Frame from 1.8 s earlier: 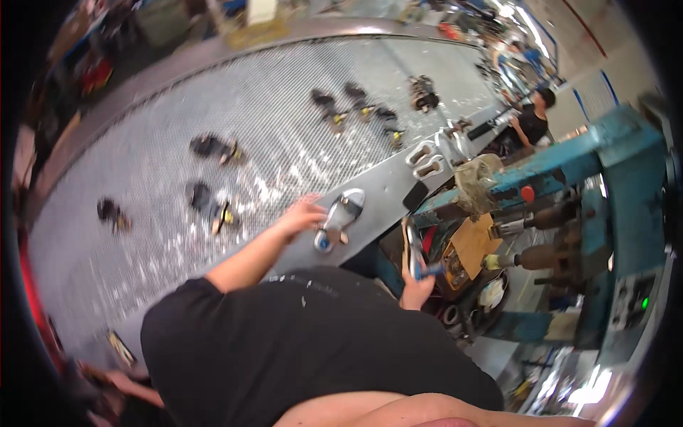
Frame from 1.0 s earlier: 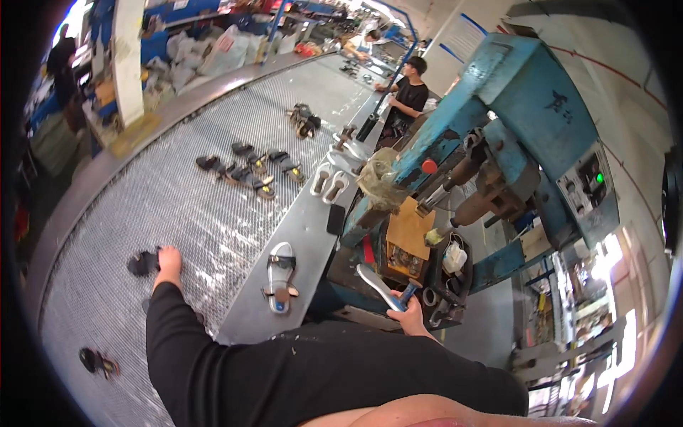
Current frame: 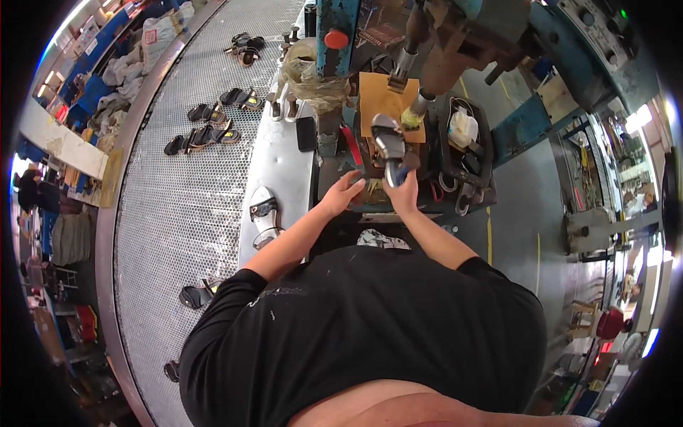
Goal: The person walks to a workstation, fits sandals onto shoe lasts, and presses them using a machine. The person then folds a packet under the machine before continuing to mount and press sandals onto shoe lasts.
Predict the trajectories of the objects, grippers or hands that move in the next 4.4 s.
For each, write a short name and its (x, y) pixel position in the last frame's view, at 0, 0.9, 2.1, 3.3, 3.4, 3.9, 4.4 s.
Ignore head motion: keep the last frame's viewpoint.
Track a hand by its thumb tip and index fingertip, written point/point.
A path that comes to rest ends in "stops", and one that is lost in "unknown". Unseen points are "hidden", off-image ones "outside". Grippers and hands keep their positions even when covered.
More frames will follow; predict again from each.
white shoe last with blue heel: (392, 155) (406, 117) (265, 239) (265, 239) (265, 239) (261, 232) (283, 255)
white shoe last with blue heel: (265, 217) (265, 217) (288, 195) (392, 131) (392, 131) hidden hidden
black strap sandal: (388, 142) (399, 112) hidden (270, 225) (270, 225) (270, 206) (175, 181)
black strap sandal: (200, 294) (200, 294) (200, 294) (200, 272) (198, 252) (226, 304) (230, 210)
black strap sandal: (173, 370) (173, 370) (241, 199) (387, 126) (387, 126) hidden hidden
left hand: (364, 184)/(363, 178) (210, 320)/(199, 328) (271, 205)/(275, 199) (231, 259)/(228, 250) (221, 236)/(211, 225) (255, 288)/(250, 274) (257, 212)/(267, 205)
right hand: (384, 179)/(403, 163) (399, 130)/(419, 125) (319, 236)/(319, 203) (343, 225)/(343, 212) (314, 258)/(311, 238) (280, 243)/(272, 220) (324, 274)/(313, 247)

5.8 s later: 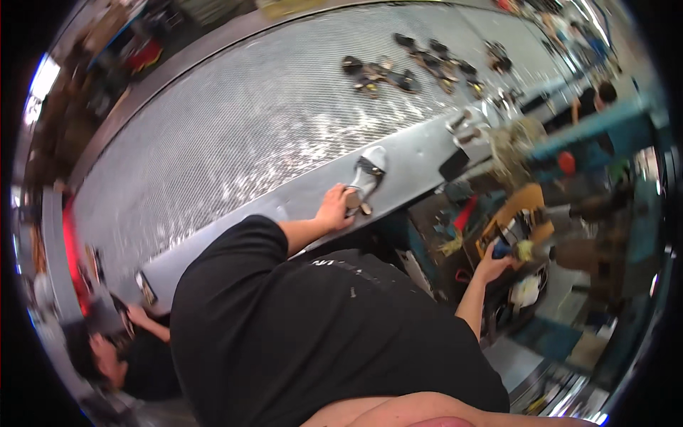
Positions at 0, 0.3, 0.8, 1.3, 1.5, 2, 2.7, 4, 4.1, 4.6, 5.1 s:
white shoe last with blue heel: (512, 237) (504, 240) (504, 240) (504, 240) (504, 240) (504, 236) (416, 244) (364, 182) (369, 183) (367, 177) (367, 177)
white shoe last with blue heel: (365, 179) (367, 182) (357, 181) (355, 182) (349, 190) (338, 176) stops
black strap sandal: (518, 231) (508, 235) (508, 235) (508, 235) (508, 235) (511, 231) (418, 228) (346, 78) stops
black strap sandal: (367, 177) (373, 177) (369, 173) (401, 93) stops
left hand: (351, 216)/(352, 189) (356, 227)/(358, 192) (345, 201)/(353, 209) (308, 115)/(325, 118) (328, 117)/(329, 112) (285, 223)/(292, 211) (398, 249)/(408, 257) (350, 227)/(359, 221) (369, 226)/(380, 223) (353, 256)/(358, 257) (351, 268)/(354, 262)
right hand: (492, 246)/(509, 254) (422, 242)/(447, 229) (349, 208)/(357, 192) (351, 199)/(359, 196) (343, 210)/(349, 203) (472, 253)/(491, 258) (404, 276)/(429, 260) (399, 325)/(402, 324) (386, 321)/(383, 323) (383, 315)/(386, 310) (505, 293)/(506, 291)

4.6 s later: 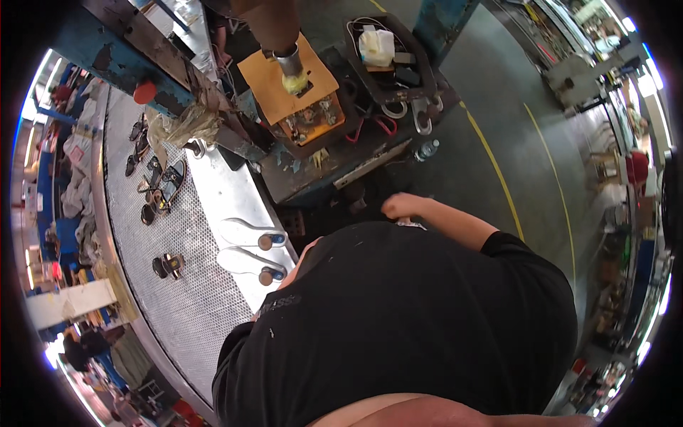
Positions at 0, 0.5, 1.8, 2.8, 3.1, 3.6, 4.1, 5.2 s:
gold foil packet with blue lettering: hidden hidden (271, 200) (260, 231) (260, 212) (255, 234) (253, 242) (234, 197)
left hand: (324, 245)/(327, 238) (338, 246)/(335, 239) (251, 220)/(254, 212) (254, 238)/(262, 237) (255, 230)/(251, 214) (245, 236)/(243, 232) (234, 264)/(230, 257) (204, 265)/(205, 244)
right hand: (391, 215)/(387, 209) (379, 67)/(379, 64) (292, 159)/(290, 166) (272, 236)/(244, 209) (266, 206)/(260, 193) (284, 171)/(273, 183) (250, 226)/(244, 224) (238, 189)/(229, 188)

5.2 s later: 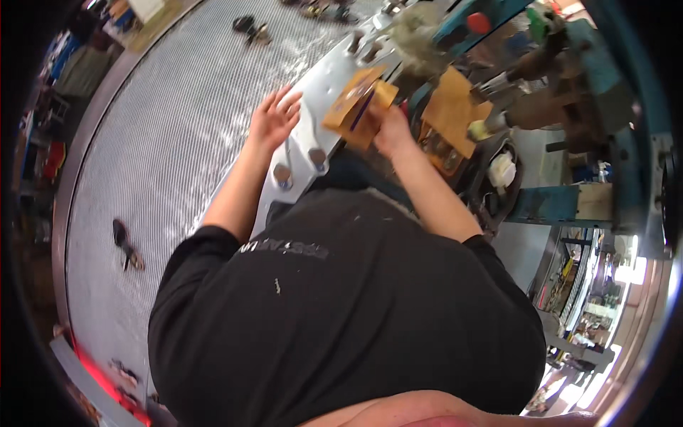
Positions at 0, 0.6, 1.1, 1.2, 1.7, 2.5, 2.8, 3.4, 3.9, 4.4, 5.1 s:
gold foil packet with blue lettering: (360, 106) (348, 115) (263, 123) (245, 136) (195, 164) (208, 154) (209, 151) (200, 166) (237, 153) (248, 147) (250, 145)
left hand: (272, 96)/(290, 90) (283, 115)/(285, 110) (229, 126)/(238, 124) (215, 133)/(225, 131) (188, 163)/(191, 160) (194, 153)/(205, 144) (187, 156)/(202, 146) (187, 161)/(199, 154) (204, 148)/(218, 147) (191, 159)/(209, 141) (190, 166)/(208, 144)
right hand: (370, 107)/(365, 98) (356, 113)/(353, 103) (309, 122)/(313, 91) (288, 133)/(272, 107) (246, 164)/(223, 142) (236, 161)/(213, 145) (232, 162)/(207, 147) (223, 169)/(210, 156) (241, 151)/(235, 123) (289, 119)/(280, 116) (281, 119)/(281, 101)

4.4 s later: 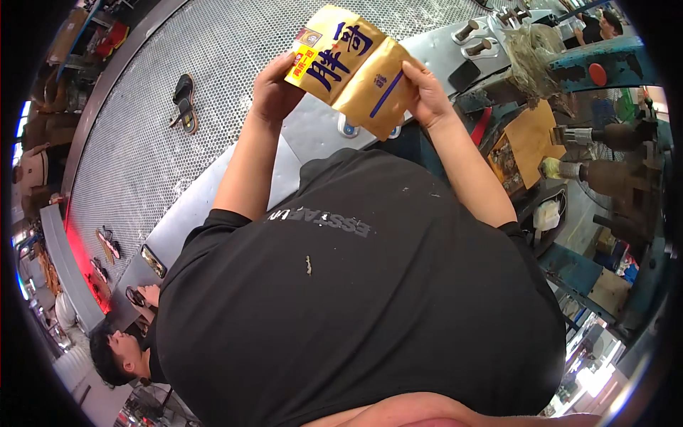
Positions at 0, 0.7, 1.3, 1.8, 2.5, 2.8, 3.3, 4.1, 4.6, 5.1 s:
gold foil packet with blue lettering: (352, 70) (356, 69) (357, 67) (391, 82) (392, 89) (402, 88) (393, 100) (421, 104) (445, 108) (477, 108)
left hand: (288, 54)/(315, 47) (283, 61)/(311, 49) (315, 57)/(341, 50) (359, 83)/(361, 64) (356, 83)/(344, 47) (354, 93)/(333, 37) (362, 96)/(369, 79) (383, 121)/(381, 113) (427, 127)/(427, 128) (458, 109)/(470, 111)
right hand: (403, 65)/(394, 58) (399, 60)/(403, 45) (354, 96)/(357, 56) (415, 97)/(418, 68) (419, 95)/(418, 75) (429, 103)/(433, 77) (425, 101)/(431, 70) (436, 121)/(457, 91) (462, 128)/(468, 117) (497, 128)/(482, 111)

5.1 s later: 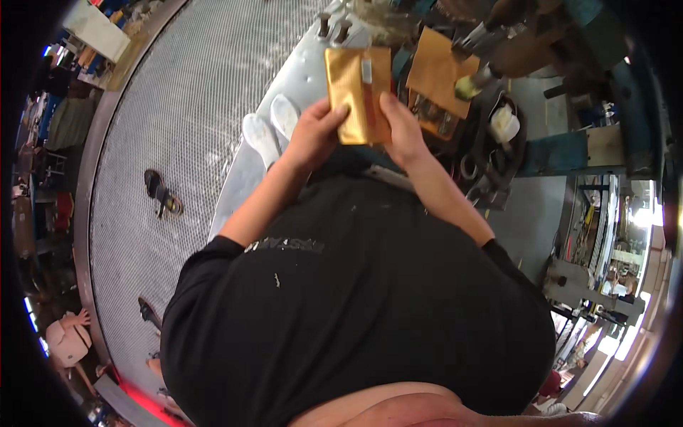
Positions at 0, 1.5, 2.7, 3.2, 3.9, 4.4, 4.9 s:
gold foil packet with blue lettering: (359, 95) (428, 80) (416, 143) (401, 144) (388, 151) (383, 145) (361, 146)
left hand: (343, 109)/(356, 101) (409, 99)/(409, 105) (405, 128)/(412, 124) (381, 128)/(390, 122) (366, 135)/(366, 140) (362, 141)/(370, 133) (348, 138)/(358, 146)
right hand: (385, 97)/(367, 93) (486, 186)/(469, 162) (424, 143)/(425, 128) (423, 133)/(420, 117) (432, 145)/(404, 135) (398, 159)/(393, 140) (386, 162)/(378, 167)

